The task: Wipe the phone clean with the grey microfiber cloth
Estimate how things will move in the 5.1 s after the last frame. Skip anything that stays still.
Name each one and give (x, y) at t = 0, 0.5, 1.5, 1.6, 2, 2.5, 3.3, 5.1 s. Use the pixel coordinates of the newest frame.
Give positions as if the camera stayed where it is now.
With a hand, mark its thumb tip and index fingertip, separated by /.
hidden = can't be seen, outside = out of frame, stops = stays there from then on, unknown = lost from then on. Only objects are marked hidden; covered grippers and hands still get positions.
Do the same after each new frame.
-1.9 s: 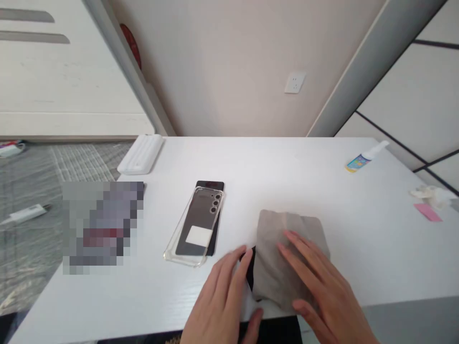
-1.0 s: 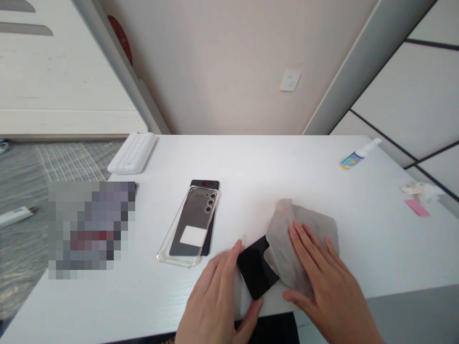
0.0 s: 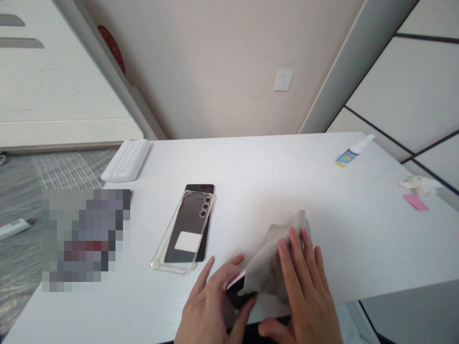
grey microfiber cloth: (278, 260) (280, 254) (255, 274) (276, 255) (278, 261) (276, 280) (278, 276) (272, 275)
lavender smartphone: (261, 275) (260, 284) (261, 285) (261, 285) hidden hidden (267, 290) hidden
left hand: (243, 288)/(239, 268) (233, 295)/(251, 277) (236, 305)/(251, 286) (230, 297)/(250, 278) (232, 298)/(254, 279) (234, 307)/(254, 281) (247, 315)/(254, 274) (238, 301)/(235, 257)
right hand: (257, 333)/(285, 243) (264, 323)/(272, 244) (261, 317)/(244, 284) (264, 329)/(263, 256) (265, 295)/(262, 252) (309, 309)/(274, 287) (285, 318)/(276, 274) (271, 310)/(267, 262)

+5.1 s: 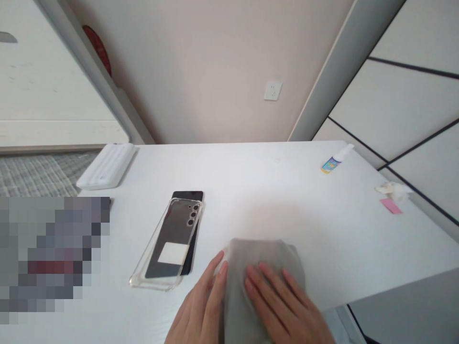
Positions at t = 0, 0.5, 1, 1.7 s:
grey microfiber cloth: (263, 285) (277, 266) (275, 271) (253, 288)
right hand: (261, 323)/(257, 271) (262, 333)/(272, 251) (253, 328)/(261, 259) (244, 336)/(242, 277)

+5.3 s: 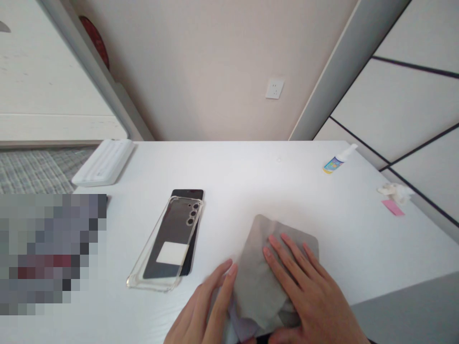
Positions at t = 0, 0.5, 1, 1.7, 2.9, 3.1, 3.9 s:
grey microfiber cloth: (273, 271) (262, 287) (257, 290) (270, 261) (262, 274) (250, 283) (255, 284)
right hand: (256, 342)/(253, 269) outside/(247, 281) (255, 343)/(243, 287) (265, 308)/(261, 256) (260, 308)/(241, 267) (260, 310)/(238, 272) outside/(245, 273)

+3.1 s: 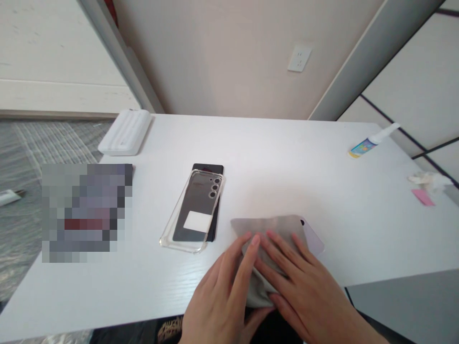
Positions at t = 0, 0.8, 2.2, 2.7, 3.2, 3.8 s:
grey microfiber cloth: (270, 252) (275, 253) (283, 254) (319, 227) (286, 239) (303, 223)
lavender smartphone: (284, 252) (284, 255) hidden (281, 258) (273, 254) (276, 257)
right hand: (278, 275)/(260, 241) (272, 341)/(267, 243) (272, 306)/(261, 268) (288, 297)/(299, 229) (269, 304)/(280, 249) (271, 306)/(282, 229)

